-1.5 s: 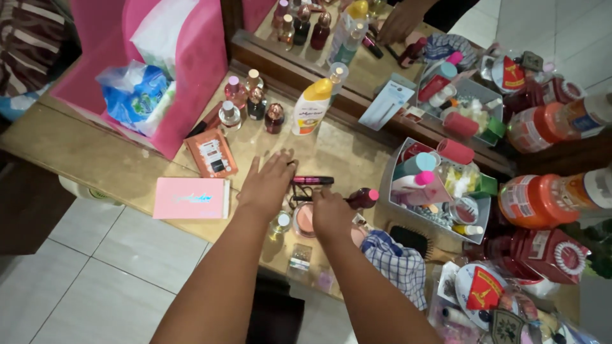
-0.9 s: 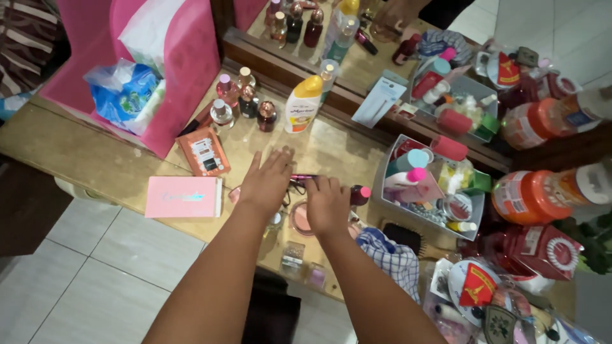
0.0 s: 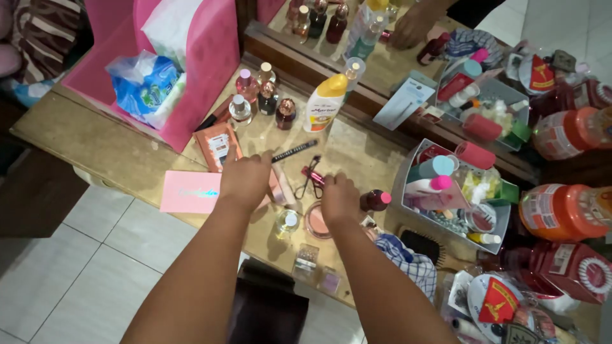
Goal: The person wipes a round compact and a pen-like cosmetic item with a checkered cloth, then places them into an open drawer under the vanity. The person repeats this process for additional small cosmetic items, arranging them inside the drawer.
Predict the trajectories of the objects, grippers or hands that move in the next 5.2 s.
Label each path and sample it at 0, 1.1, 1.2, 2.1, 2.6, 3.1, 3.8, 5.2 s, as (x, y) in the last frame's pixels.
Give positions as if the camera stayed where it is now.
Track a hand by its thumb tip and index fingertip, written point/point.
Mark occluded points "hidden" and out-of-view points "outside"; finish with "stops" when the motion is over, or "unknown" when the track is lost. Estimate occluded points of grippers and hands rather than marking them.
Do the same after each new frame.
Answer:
blue and white checkered cloth: (409, 266) (409, 266) (409, 266) (405, 252) (385, 205) (372, 175) (392, 178) (389, 209)
black eyeliner pencil: (294, 151) (358, 192) (363, 197) (355, 198) (386, 147) (383, 141) (392, 174) (338, 169)
pink and black mascara tube: (315, 178) (345, 196) (349, 200) (354, 213) hidden hidden (387, 232) (357, 181)
left hand: (258, 171)/(264, 155) (353, 216)/(336, 216) (353, 221)/(340, 219) (350, 223)/(346, 237) (390, 223)/(382, 225) (376, 206)/(384, 202) (377, 218)/(382, 247) (350, 199)/(337, 214)
right hand: (330, 188)/(329, 181) (341, 230)/(353, 218) (347, 248)/(360, 226) (430, 257)/(428, 257) (398, 216)/(437, 179) (392, 187)/(383, 173) (423, 189)/(401, 181) (422, 210)/(440, 195)

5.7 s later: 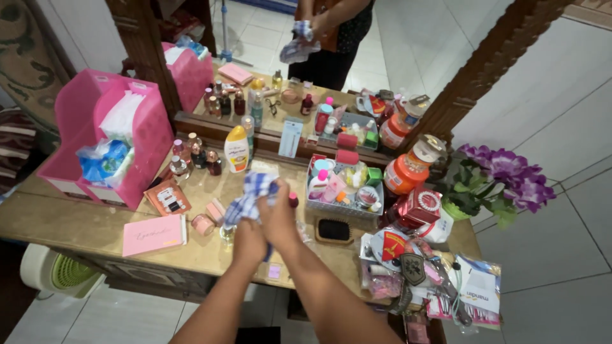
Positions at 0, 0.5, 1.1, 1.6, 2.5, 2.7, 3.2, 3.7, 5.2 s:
blue and white checkered cloth: (251, 198) (275, 200) (279, 219) (285, 205) (288, 210) (280, 201) (285, 206) (282, 213) (324, 236)
black eyeliner pencil: (258, 195) (267, 197) (269, 217) (272, 209) (277, 196) (276, 204) (274, 227) (253, 198) (241, 202)
pink and black mascara tube: hidden hidden hidden hidden (281, 221) (279, 218) (272, 212) (264, 205) (259, 212)
left hand: (254, 219)/(256, 225) (267, 215)/(269, 228) (272, 221)/(270, 224) (283, 218)/(277, 223) (270, 213)/(284, 232) (258, 208)/(276, 240) (261, 201)/(256, 193) (276, 200)/(271, 208) (255, 201)/(265, 200)
right hand: (264, 196)/(278, 182) (279, 185)/(285, 190) (274, 188)/(282, 204) (291, 184)/(286, 198) (306, 182)/(276, 190) (267, 203)/(254, 207) (271, 197)/(266, 207) (274, 207)/(263, 209) (276, 223)/(275, 221)

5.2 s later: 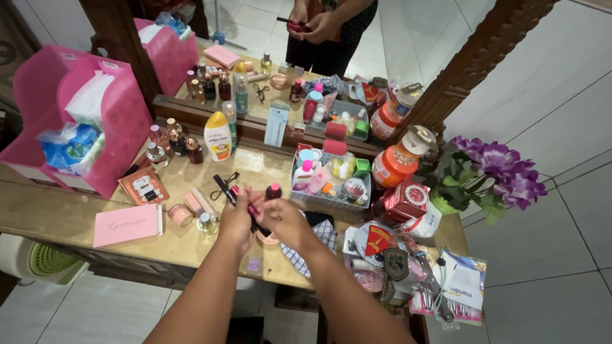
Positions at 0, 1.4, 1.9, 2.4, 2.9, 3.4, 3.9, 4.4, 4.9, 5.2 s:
black eyeliner pencil: (226, 190) outside outside outside (350, 341) hidden hidden hidden hidden hidden
pink and black mascara tube: (245, 202) outside outside outside (361, 341) (367, 336) outside outside (377, 319) (374, 314)
left hand: (241, 190)/(252, 189) outside outside outside/(355, 337) outside/(344, 328) outside/(349, 328) outside outside outside/(364, 332) (346, 343)/(360, 327)
right hand: (263, 214)/(262, 212) outside outside outside outside/(364, 336) (360, 336)/(361, 329) outside outside (380, 339)/(380, 337) (373, 336)/(375, 332)

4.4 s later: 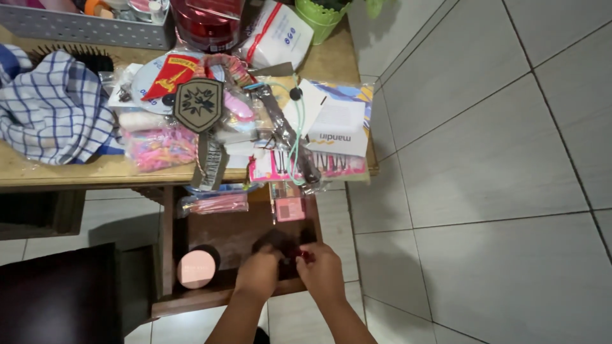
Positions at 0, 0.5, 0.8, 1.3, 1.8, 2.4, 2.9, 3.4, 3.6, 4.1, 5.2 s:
black eyeliner pencil: hidden hidden hidden hidden (207, 236) (196, 234) (229, 220) (235, 224) (231, 223) (238, 224) (242, 222)
pink and black mascara tube: (300, 254) (262, 209) (262, 204) (262, 209) (231, 233) (231, 214) (265, 216) (260, 209) (258, 212) (261, 208) (256, 209)
left hand: (270, 268)/(281, 260) (228, 256)/(244, 233) (218, 257)/(236, 230) (227, 247)/(239, 229) (213, 247)/(218, 235) (197, 248)/(205, 232) (237, 241)/(240, 241) (234, 241)/(244, 231) (231, 236)/(240, 229) (242, 237)/(249, 232) (239, 243)/(242, 221)
right hand: (298, 260)/(301, 249) (273, 230)/(275, 228) (270, 229)/(274, 223) (270, 229)/(272, 224) (252, 236)/(250, 229) (257, 233)/(258, 223) (276, 236)/(277, 228) (265, 228)/(268, 222) (257, 227)/(267, 224) (255, 229)/(271, 221) (251, 242)/(255, 237)

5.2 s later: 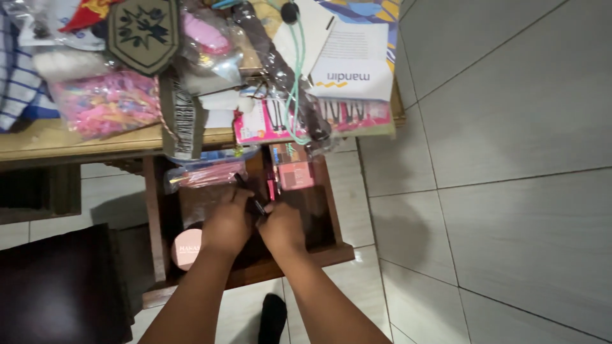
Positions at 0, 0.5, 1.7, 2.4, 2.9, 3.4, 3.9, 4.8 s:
pink and black mascara tube: (271, 182) (271, 182) (271, 182) (269, 168) (269, 179) (205, 194) (186, 193) (191, 195)
left hand: (248, 218)/(250, 194) (242, 212)/(248, 196) (265, 211)/(257, 206) (270, 199)/(268, 198) (259, 205)/(256, 190) (202, 214)/(199, 199) (203, 222)/(204, 203) (208, 213)/(206, 204)
right hand: (261, 216)/(266, 210) (257, 202)/(267, 200) (278, 179)/(279, 172) (268, 188)/(276, 172) (270, 199)/(278, 187) (235, 202)/(229, 190) (222, 198)/(218, 184) (231, 204)/(226, 186)

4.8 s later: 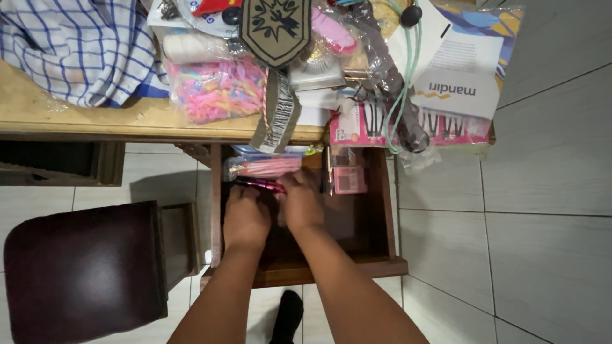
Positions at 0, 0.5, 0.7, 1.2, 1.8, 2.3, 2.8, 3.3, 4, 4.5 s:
pink and black mascara tube: (260, 184) (310, 186) (322, 182) (321, 178) (329, 161) (332, 155) (329, 156) (336, 156) (299, 188) (262, 179)
left hand: (259, 202)/(258, 192) (281, 208)/(277, 196) (285, 213)/(281, 199) (284, 213)/(281, 201) (298, 205)/(290, 195) (309, 207)/(305, 194) (304, 209)/(300, 198) (299, 213)/(294, 198) (268, 215)/(265, 200) (261, 209)/(252, 194)
right hand: (281, 196)/(280, 177) (319, 208)/(322, 202) (314, 207)/(326, 206) (312, 201)/(323, 201) (319, 171)/(338, 151) (322, 169)/(336, 157) (317, 169)/(341, 147) (338, 166)/(341, 178) (316, 210)/(315, 205) (292, 188)/(285, 181)

